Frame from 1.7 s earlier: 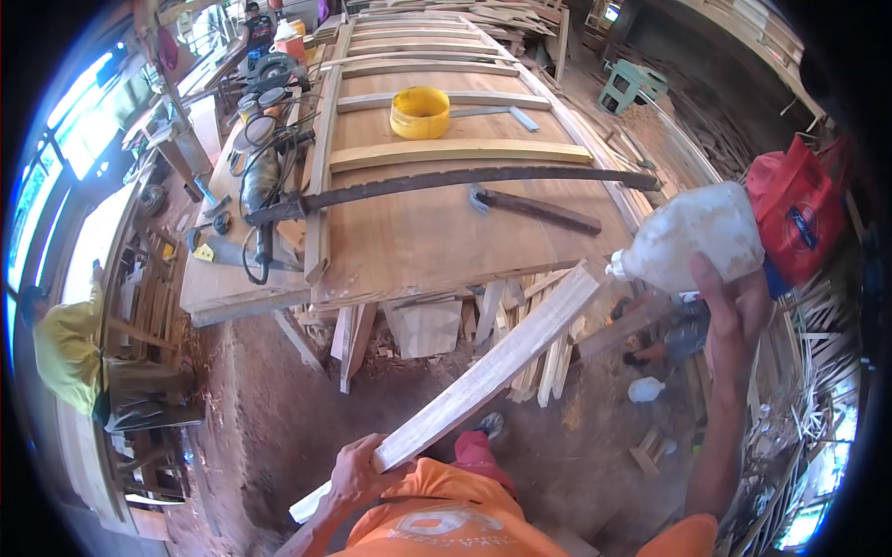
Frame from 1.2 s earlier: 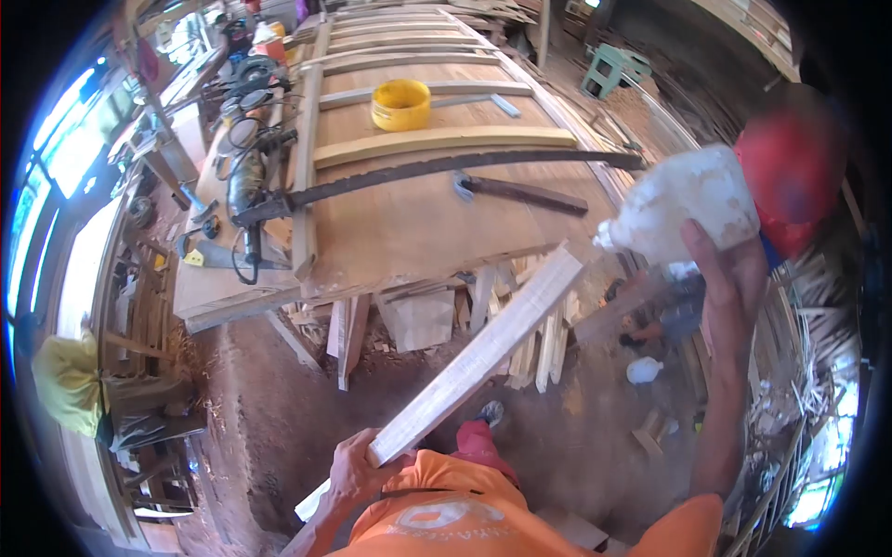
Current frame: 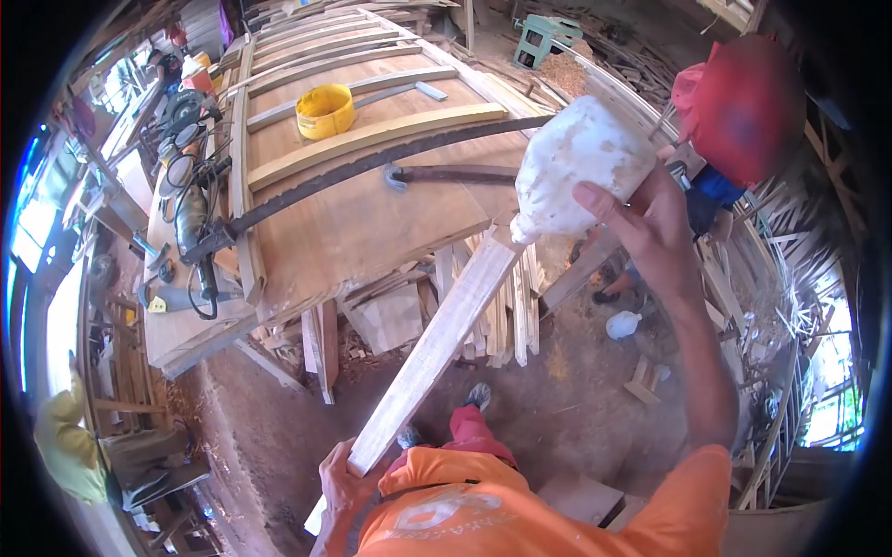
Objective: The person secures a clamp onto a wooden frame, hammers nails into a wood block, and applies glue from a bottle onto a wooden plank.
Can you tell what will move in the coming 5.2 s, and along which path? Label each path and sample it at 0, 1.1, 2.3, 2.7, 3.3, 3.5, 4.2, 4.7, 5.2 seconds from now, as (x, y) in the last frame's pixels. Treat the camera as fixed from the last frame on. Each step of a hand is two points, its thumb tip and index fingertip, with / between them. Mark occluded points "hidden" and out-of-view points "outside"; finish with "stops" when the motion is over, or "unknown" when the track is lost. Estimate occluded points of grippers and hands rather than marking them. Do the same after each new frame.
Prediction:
white plastic glue bottle: (583, 167) (584, 177) (580, 176) (571, 170) (574, 161) (576, 160) (571, 157) (565, 153) (575, 145)
right hand: (582, 188)/(591, 145) (583, 199)/(589, 155) (578, 199)/(583, 152) (569, 193)/(574, 148) (573, 182)/(577, 138) (575, 180)/(579, 137) (567, 177)/(571, 136) (563, 172)/(569, 131) (573, 160)/(578, 121)

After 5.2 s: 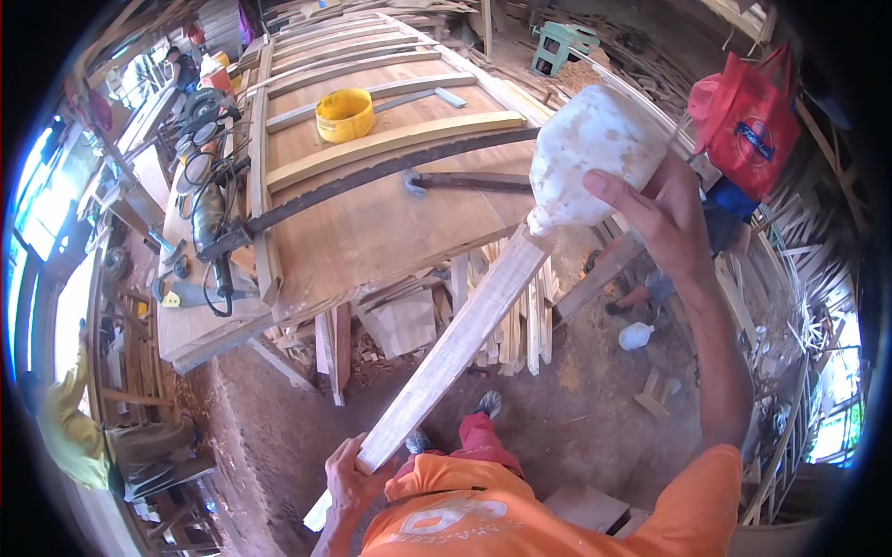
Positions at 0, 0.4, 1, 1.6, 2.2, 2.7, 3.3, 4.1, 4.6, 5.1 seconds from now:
white plastic glue bottle: (595, 157) (608, 146) (590, 171) (592, 207) (598, 220) (596, 232) (612, 215) (607, 192) (604, 185) (600, 188)
long pale wooden plank: (442, 362) (440, 362) (437, 361) (441, 377) (443, 376) (443, 384) (446, 378) (449, 371) stops
right hand: (593, 173)/(598, 134) (607, 165)/(606, 127) (590, 187)/(593, 154) (624, 196)/(626, 173) (598, 232)/(606, 205) (592, 245)/(603, 210) (611, 229)/(621, 192) (605, 204)/(615, 175) (602, 194)/(612, 169) (597, 199)/(607, 172)

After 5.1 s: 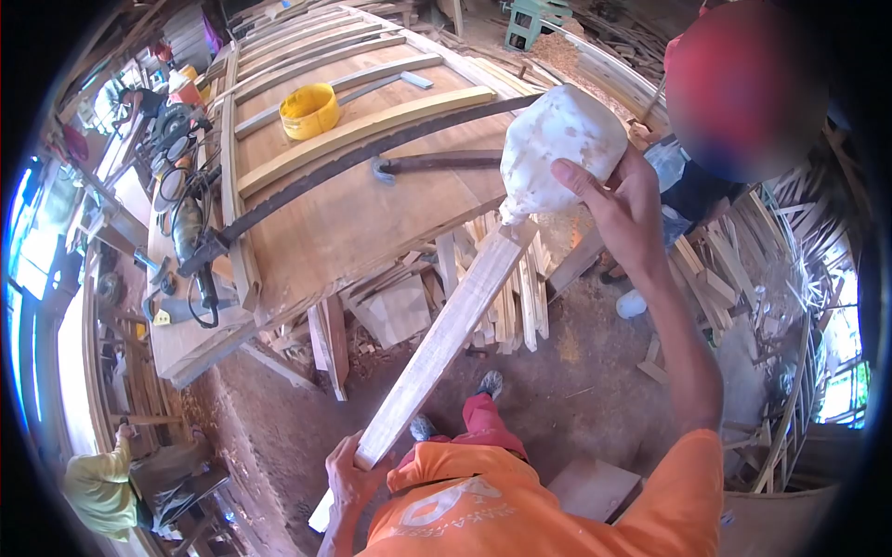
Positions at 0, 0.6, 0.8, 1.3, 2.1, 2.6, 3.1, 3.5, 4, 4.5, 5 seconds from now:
white plastic glue bottle: (560, 150) (570, 152) (560, 144) (552, 136) (571, 140) (560, 144) (565, 136) (558, 124) (568, 129) (554, 120) (436, 79)
long pale wooden plank: (432, 352) (420, 350) (423, 348) (429, 347) (425, 343) (419, 342) (420, 339) (424, 337) (421, 335) (412, 335) (383, 332)
right hand: (557, 162)/(569, 132) (568, 163)/(576, 135) (558, 152)/(567, 123) (553, 144)/(561, 121) (569, 145)/(575, 123) (558, 148)/(567, 123) (565, 144)/(572, 122) (556, 127)/(565, 106) (566, 136)/(574, 113) (550, 125)/(558, 103) (437, 86)/(436, 62)

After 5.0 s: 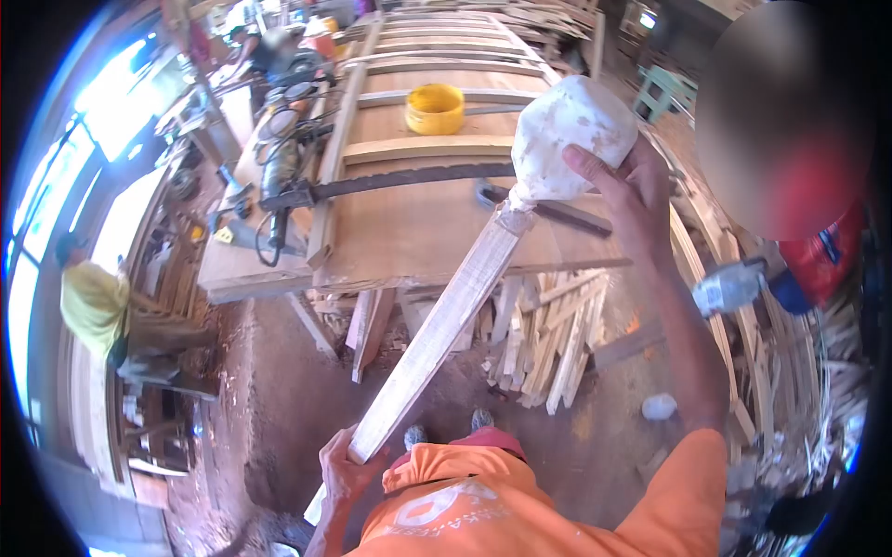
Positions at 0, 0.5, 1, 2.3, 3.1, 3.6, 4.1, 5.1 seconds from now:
white plastic glue bottle: (571, 139) (443, 105) (336, 137) (311, 307) (308, 318) (295, 334) (289, 342) (325, 333)
long pale wooden plank: (428, 344) (398, 358) (362, 396) (232, 429) (261, 400) (265, 398) stops
left hand: (386, 446)/(367, 425) (426, 468)/(400, 464) (415, 486)/(390, 487) (147, 435)/(157, 435) (196, 426)/(210, 429) (199, 427)/(212, 427) (201, 428)/(216, 429) (204, 426)/(219, 426)
right hand: (571, 147)/(576, 122) (445, 110)/(437, 82) (334, 139)/(332, 118) (320, 292)/(308, 283) (315, 339)/(300, 288) (305, 357)/(287, 303) (295, 365)/(277, 305) (329, 353)/(319, 293)

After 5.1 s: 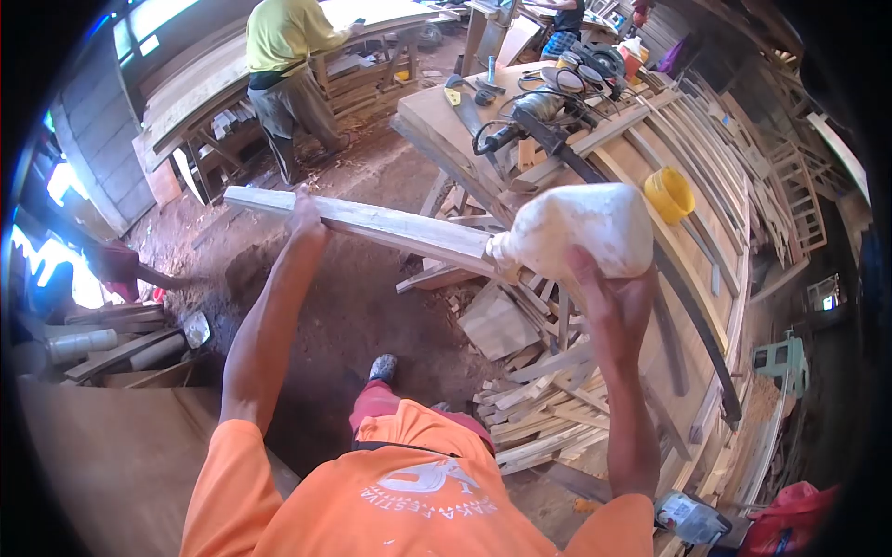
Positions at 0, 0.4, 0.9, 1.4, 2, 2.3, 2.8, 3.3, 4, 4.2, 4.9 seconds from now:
white plastic glue bottle: (577, 233) (584, 234) (588, 247) (601, 245) (603, 255) (599, 252) (606, 263) (605, 252) (582, 185) (564, 194) (529, 213)
long pale wooden plank: (372, 223) (372, 223) (374, 226) (379, 226) (375, 226) (375, 229) (373, 225) (376, 232) (368, 245) (351, 282) (331, 316)
left hand: (303, 180)/(308, 195) (305, 174)/(308, 191) (308, 177)/(310, 192) (310, 176)/(313, 192) (307, 177)/(310, 194) (308, 178)/(310, 195) (306, 175)/(308, 194) (310, 181)/(311, 202) (295, 203)/(300, 220) (274, 237)/(288, 251) (259, 258)/(271, 274)
right hand: (571, 245)/(597, 209) (580, 250)/(605, 215) (582, 265)/(602, 228) (599, 257)/(623, 226) (599, 262)/(622, 230) (595, 268)/(616, 235) (600, 271)/(619, 241) (594, 263)/(609, 238) (587, 193)/(594, 183) (553, 201)/(575, 179) (537, 218)/(542, 206)

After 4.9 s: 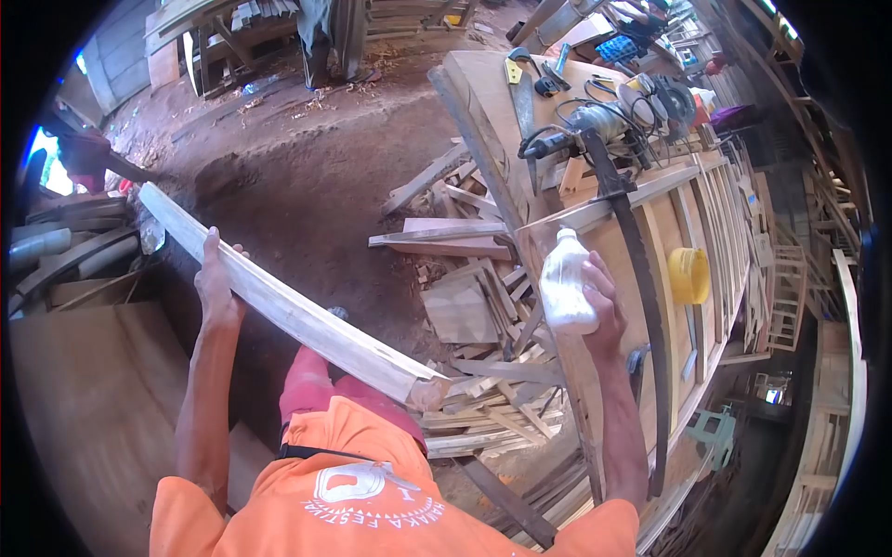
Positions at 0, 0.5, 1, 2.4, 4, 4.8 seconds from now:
white plastic glue bottle: (567, 283) (563, 278) (566, 281) (580, 284) (643, 375) (633, 533)
long pale wooden plank: (290, 312) (302, 304) (300, 298) (299, 286) (305, 241) (334, 307)
left hand: (213, 225)/(227, 239) (233, 206)/(246, 223) (236, 195)/(248, 210) (245, 176)/(255, 189) (301, 157)/(310, 141) (338, 206)/(339, 197)
right hand: (572, 289)/(587, 287) (569, 287)/(582, 283) (564, 293)/(584, 286) (572, 297)/(598, 287) (638, 390)/(639, 378) (629, 530)/(639, 537)

